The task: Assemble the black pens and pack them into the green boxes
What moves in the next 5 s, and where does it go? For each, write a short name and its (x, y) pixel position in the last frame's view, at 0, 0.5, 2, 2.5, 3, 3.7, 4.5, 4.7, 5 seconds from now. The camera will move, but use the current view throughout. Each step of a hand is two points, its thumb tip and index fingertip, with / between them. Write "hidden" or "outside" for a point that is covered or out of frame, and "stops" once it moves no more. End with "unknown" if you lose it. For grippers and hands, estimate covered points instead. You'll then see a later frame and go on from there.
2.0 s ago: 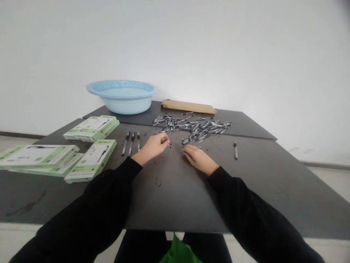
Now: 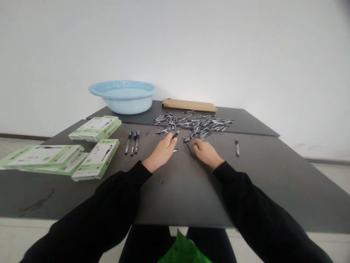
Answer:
black pen with clear barrel: (173, 139) (180, 150) (178, 158) stops
thin pen refill: (189, 149) (196, 158) (199, 136) (199, 136) (200, 138) (199, 139) (191, 138) (191, 146) hidden
left hand: (175, 139)/(175, 142) (184, 152)/(187, 151) (188, 150)/(189, 155) (189, 152)/(190, 157) (188, 151)/(190, 156) (189, 152)/(189, 158) (186, 148)/(187, 153) (187, 151)/(188, 156) (187, 150)/(188, 156)
right hand: (195, 146)/(194, 148) (195, 156)/(197, 157) (199, 133)/(199, 138) (200, 132)/(200, 137) (203, 132)/(203, 137) (201, 133)/(201, 138) (199, 139)/(195, 134) (197, 137)/(193, 131) (195, 138)/(194, 133)

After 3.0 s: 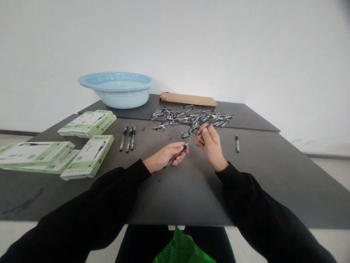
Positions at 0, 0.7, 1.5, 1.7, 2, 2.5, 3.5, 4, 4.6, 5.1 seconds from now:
black pen with clear barrel: (176, 156) (175, 157) (173, 154) (174, 156) (174, 156) (173, 154) (175, 155) (177, 150) (180, 145) (180, 144)
thin pen refill: (199, 134) (197, 135) (189, 134) (189, 143) hidden hidden hidden hidden hidden hidden
left hand: (186, 148)/(188, 153) (187, 149)/(187, 155) (184, 145)/(185, 150) (185, 148)/(186, 153) (185, 147)/(185, 153) (185, 146)/(185, 151) (185, 145)/(187, 150) (188, 145)/(188, 148) (184, 139)/(186, 148) (183, 141)/(181, 144)
right hand: (202, 128)/(202, 133) (200, 129)/(200, 134) (198, 135)/(193, 130) (196, 133)/(192, 126) (193, 134)/(192, 128) (193, 134)/(191, 130) (188, 140)/(186, 138) (189, 137)/(186, 140) (192, 132)/(190, 135) (192, 133)/(189, 135)

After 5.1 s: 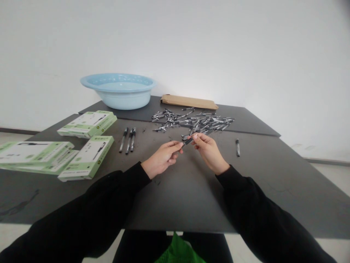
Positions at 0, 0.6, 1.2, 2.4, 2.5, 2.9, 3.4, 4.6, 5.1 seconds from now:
black pen with clear barrel: (180, 147) (180, 151) (181, 147) (172, 137) (173, 137) (178, 145) (179, 145) (180, 147) (177, 144)
black and clear pen cap: hidden hidden hidden (188, 147) (187, 148) (199, 131) (198, 133) (195, 141) (188, 135)
left hand: (184, 144)/(181, 147) (183, 142)/(188, 151) (186, 149)/(183, 157) (175, 137)/(174, 144) (175, 138)/(175, 145) (182, 145)/(182, 150) (182, 146)/(183, 151) (181, 148)/(183, 152) (178, 144)/(177, 153)
right hand: (193, 136)/(190, 138) (192, 137)/(190, 139) (191, 138)/(190, 141) (191, 147)/(186, 145) (193, 148)/(185, 144) (200, 132)/(200, 128) (198, 134)/(198, 130) (192, 143)/(193, 140) (192, 136)/(191, 131)

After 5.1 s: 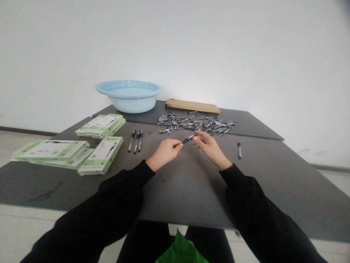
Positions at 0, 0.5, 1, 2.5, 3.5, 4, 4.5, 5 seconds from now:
black pen with clear barrel: (180, 144) (132, 142) stops
black pen with clear barrel: hidden hidden hidden (169, 143) (172, 150) (175, 153) (176, 152) (177, 156)
thin pen refill: hidden hidden hidden hidden (209, 143) (221, 155) (214, 149) (202, 138)
left hand: (182, 145)/(181, 153) (141, 135)/(137, 138) (139, 138)/(134, 139) (176, 141)/(176, 138) (177, 141)/(178, 152) (181, 146)/(180, 156) (182, 150)/(184, 151) (187, 152)/(187, 158)
right hand: (194, 137)/(193, 133) (195, 149)/(190, 148) (194, 152)/(187, 153) (196, 144)/(197, 149) (212, 143)/(207, 144) (220, 150)/(223, 150) unknown

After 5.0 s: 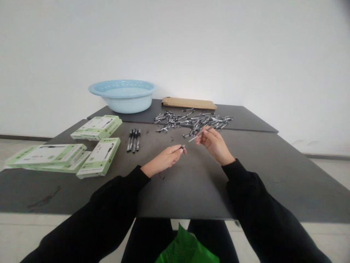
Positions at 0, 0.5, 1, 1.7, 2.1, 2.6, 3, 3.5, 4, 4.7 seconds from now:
black pen with clear barrel: (176, 153) (175, 155) (175, 157) (175, 159) (161, 146) (162, 148) (162, 147) (162, 147) (164, 146) (168, 147)
thin pen refill: (199, 134) (195, 139) (195, 139) (190, 143) hidden hidden hidden hidden hidden hidden
small silver pen tip: hidden hidden hidden hidden hidden hidden hidden hidden (186, 137) (193, 142)
left hand: (185, 149)/(185, 155) (185, 150)/(186, 156) (185, 151)/(187, 158) (184, 150)/(185, 160) (166, 135)/(172, 140) (167, 137)/(172, 145) (167, 137)/(171, 145) (168, 138)/(172, 145) (168, 137)/(172, 146) (173, 141)/(175, 149)
right hand: (203, 131)/(203, 132) (199, 134)/(199, 136) (200, 134)/(200, 136) (188, 146)/(187, 146) (193, 134)/(188, 133) (185, 135)/(184, 136) (186, 136)/(183, 135) (188, 137)/(185, 136) (189, 137)/(185, 135) (194, 143)/(191, 144)

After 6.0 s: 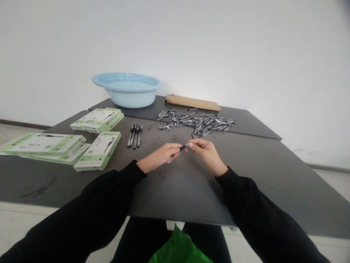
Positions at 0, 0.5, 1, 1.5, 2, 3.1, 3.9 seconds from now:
small silver pen tip: (188, 145) (194, 141) (193, 140) (193, 141) (194, 142) (188, 139) (188, 141)
left hand: (183, 151)/(186, 154) (187, 148)/(187, 157) (182, 142)/(182, 149) (182, 146)/(181, 149) (186, 148)/(186, 153) (179, 146)/(179, 150) (178, 147)/(178, 151)
right hand: (189, 144)/(187, 144) (194, 140)/(192, 141) stops

